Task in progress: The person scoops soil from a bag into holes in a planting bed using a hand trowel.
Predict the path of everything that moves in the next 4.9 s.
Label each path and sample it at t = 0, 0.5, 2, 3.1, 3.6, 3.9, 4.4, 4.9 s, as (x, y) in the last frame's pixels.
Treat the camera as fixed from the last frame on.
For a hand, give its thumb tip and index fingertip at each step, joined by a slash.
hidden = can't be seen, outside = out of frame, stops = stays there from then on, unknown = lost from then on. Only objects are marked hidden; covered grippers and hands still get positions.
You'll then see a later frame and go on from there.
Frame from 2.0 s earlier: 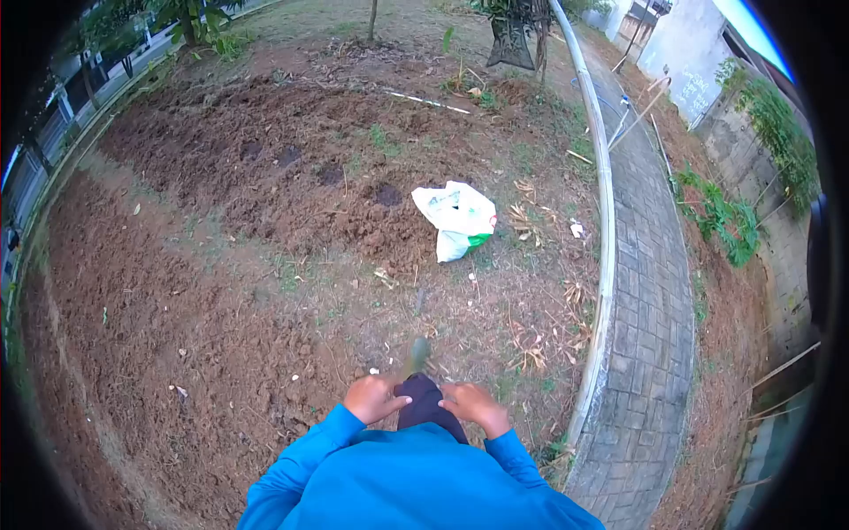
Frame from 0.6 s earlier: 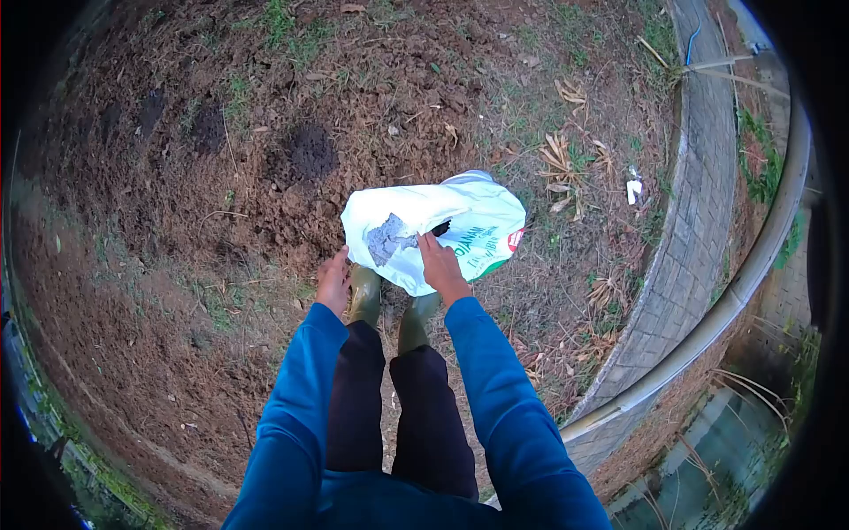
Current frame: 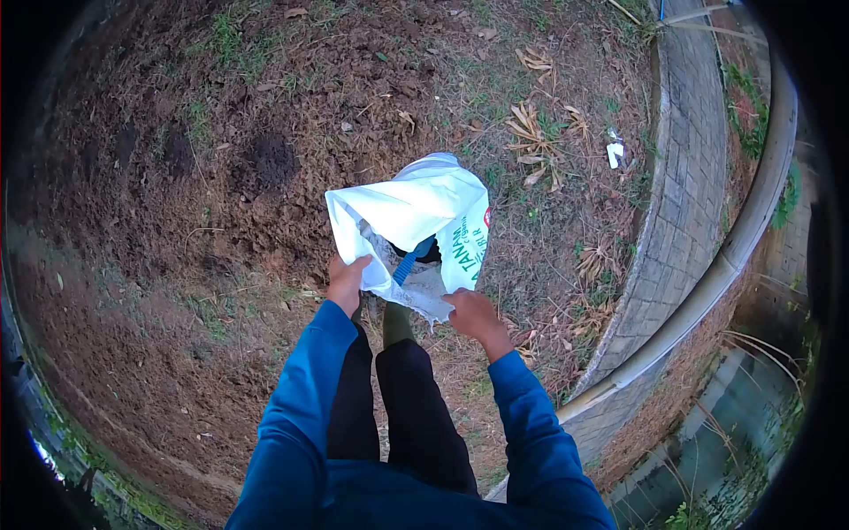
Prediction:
white plastic soil bag: (414, 232) (430, 230) (426, 229) (402, 244) (398, 223) (418, 228) (425, 205) (421, 203)
blue plastic hand trowel: (413, 260) hidden (423, 276) outside (452, 288) (455, 262) (435, 246) (418, 270)
left hand: (368, 259)/(360, 244) (384, 288)/(379, 277) (376, 296)/(366, 279) (379, 298)/(363, 278) (393, 312)/(355, 290) (384, 290)/(375, 290) (372, 266)/(377, 265) (373, 283)/(377, 286)
right hand: (455, 309)/(448, 302) (426, 281)/(431, 267) (433, 288)/(437, 286) outside/(360, 12) (494, 302)/(489, 308) (465, 273)/(473, 265) (440, 255)/(442, 250) (427, 280)/(427, 276)

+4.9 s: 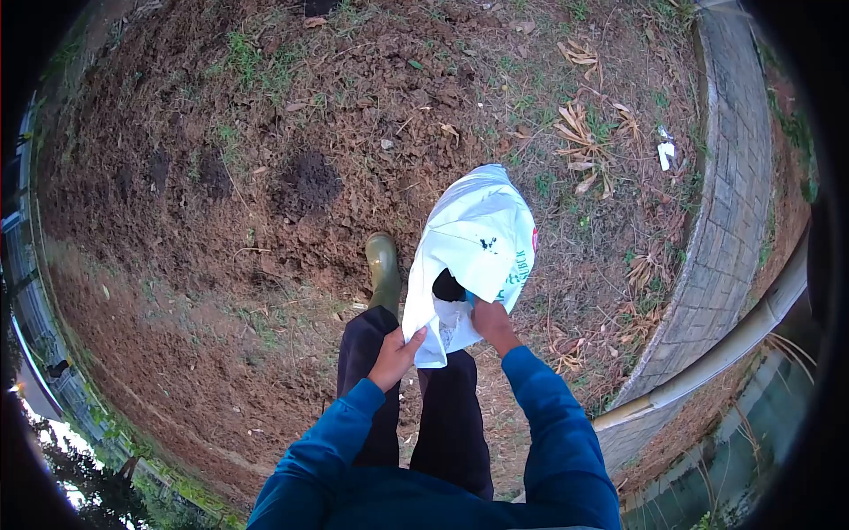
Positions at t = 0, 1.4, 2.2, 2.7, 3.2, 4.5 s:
white plastic soil bag: (470, 258) (423, 288) (423, 288) (468, 265) (469, 256) (333, 441)
blue plastic hand trowel: (468, 297) (385, 275) (449, 271) (530, 312) (522, 276) (403, 379)
left hand: (423, 330)/(427, 328) (382, 341)/(375, 324) (384, 331)/(378, 310) (440, 295)/(387, 272) (427, 285)/(424, 272) (293, 490)/(298, 479)
right hand: (477, 306)/(477, 301) (404, 308)/(392, 281) (449, 326)/(457, 305) (504, 321)/(518, 316) (497, 299)/(522, 296) (415, 416)/(411, 396)

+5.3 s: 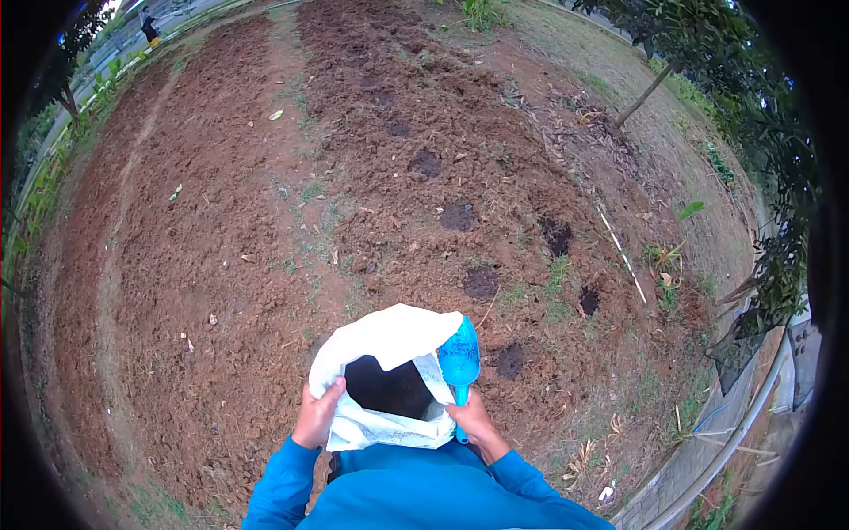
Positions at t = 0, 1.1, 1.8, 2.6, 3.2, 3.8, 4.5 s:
white plastic soil bag: (386, 376) (421, 92) (440, 86) (473, 117) (478, 120) stops
blue plastic hand trowel: (459, 367) (464, 113) (473, 101) (507, 115) hidden hidden (502, 140)
left hand: (340, 379)/(344, 376) (400, 66)/(403, 70) (424, 63)/(426, 69) (457, 114)/(457, 120) (464, 112)/(462, 124) (467, 118)/(463, 132) (467, 114)/(459, 125)
right hand: (445, 407)/(445, 393) (449, 125)/(453, 120) (458, 101)/(464, 105) (504, 118)/(510, 121) (489, 140)/(493, 141) (470, 147)/(469, 149) (503, 138)/(501, 143)

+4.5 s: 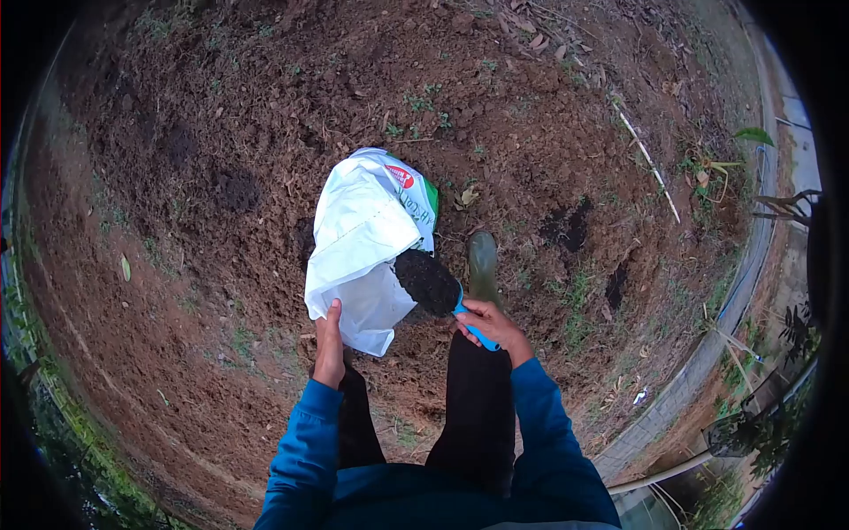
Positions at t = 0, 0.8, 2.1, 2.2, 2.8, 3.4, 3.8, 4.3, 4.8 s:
white plastic soil bag: (367, 242) (373, 248) (325, 255) (330, 258) (343, 257) (340, 249) (336, 251) (338, 252) (351, 249)
blue plastic hand trowel: (454, 305) (415, 310) (378, 282) (389, 288) (439, 163) (354, 266) hidden hidden hidden
left hand: (335, 304)/(335, 300) (322, 276)/(310, 280) (283, 289)/(282, 291) (298, 297)/(280, 290) (339, 348)/(307, 329) (311, 321)/(330, 326) (303, 321)/(319, 326) (317, 328)/(327, 337) (360, 353)/(361, 346)
right hand: (457, 320)/(457, 323) (446, 333)/(445, 313) (372, 283)/(371, 276) (391, 297)/(387, 286) (446, 191)/(446, 187) (377, 286)/(375, 269) (389, 221)/(392, 210) (390, 262)/(389, 251) (379, 288)/(379, 277)

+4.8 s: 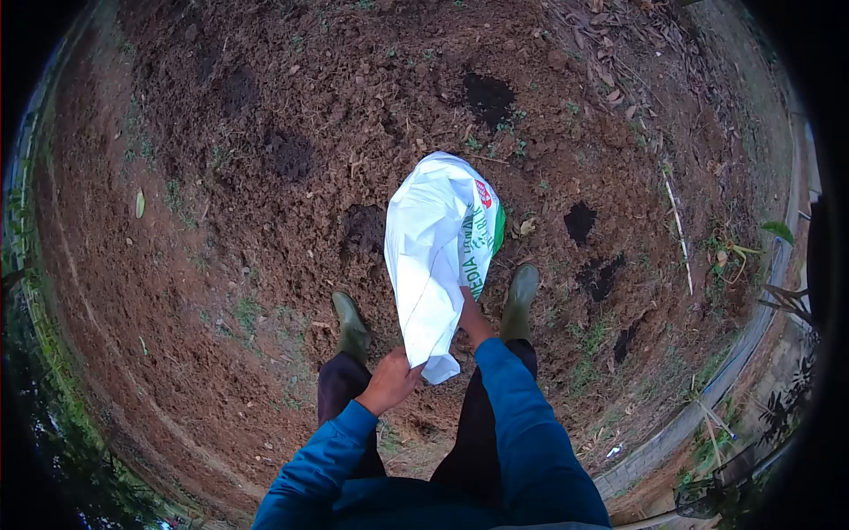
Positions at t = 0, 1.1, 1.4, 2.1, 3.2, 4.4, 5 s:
white plastic soil bag: (439, 254) (454, 261) (445, 256) (410, 254) (420, 257) (390, 259) (419, 248)
blue plastic hand trowel: hidden (545, 272) (458, 326) hidden (436, 306) (509, 177) (476, 278)
left hand: (424, 364)/(424, 356) (417, 335)/(371, 291) (387, 309)/(375, 284) (338, 302)/(357, 303) (346, 321)/(342, 304) (381, 338)/(338, 300) (355, 270)/(359, 256)
right hand: (440, 298)/(440, 287) (558, 289)/(554, 294) (488, 349)/(485, 340) (448, 251)/(448, 247) (438, 318)/(434, 300) (513, 215)/(520, 221) (431, 297)/(445, 289)

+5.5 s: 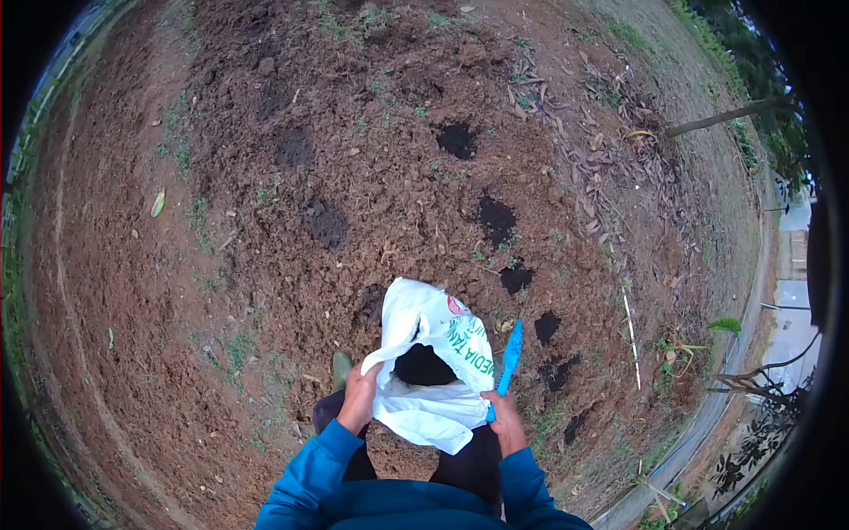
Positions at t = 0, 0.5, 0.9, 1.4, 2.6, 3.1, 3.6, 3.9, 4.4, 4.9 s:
white plastic soil bag: (428, 360) (272, 419) (259, 255) (359, 54) (374, 31) stops
blue plastic hand trowel: (509, 360) (387, 376) (362, 210) (391, 81) hidden (386, 65) (433, 55) (386, 44) (385, 93) (357, 78)
left hand: (381, 364)/(388, 357) (241, 427)/(241, 416) (196, 240)/(210, 236) (313, 46)/(318, 58) (369, 46)/(368, 54) (340, 29)/(345, 41) (338, 32)/(342, 46) (345, 32)/(350, 45) (348, 34)/(354, 49) (338, 28)/(345, 43)
right hand: (483, 395)/(483, 386) (370, 433)/(372, 422) (352, 283)/(351, 277) (399, 102)/(404, 105) (361, 114)/(363, 115) (394, 60)/(394, 68) (441, 52)/(445, 63) (406, 37)/(410, 48) (383, 93)/(391, 96) (365, 76)/(368, 84)

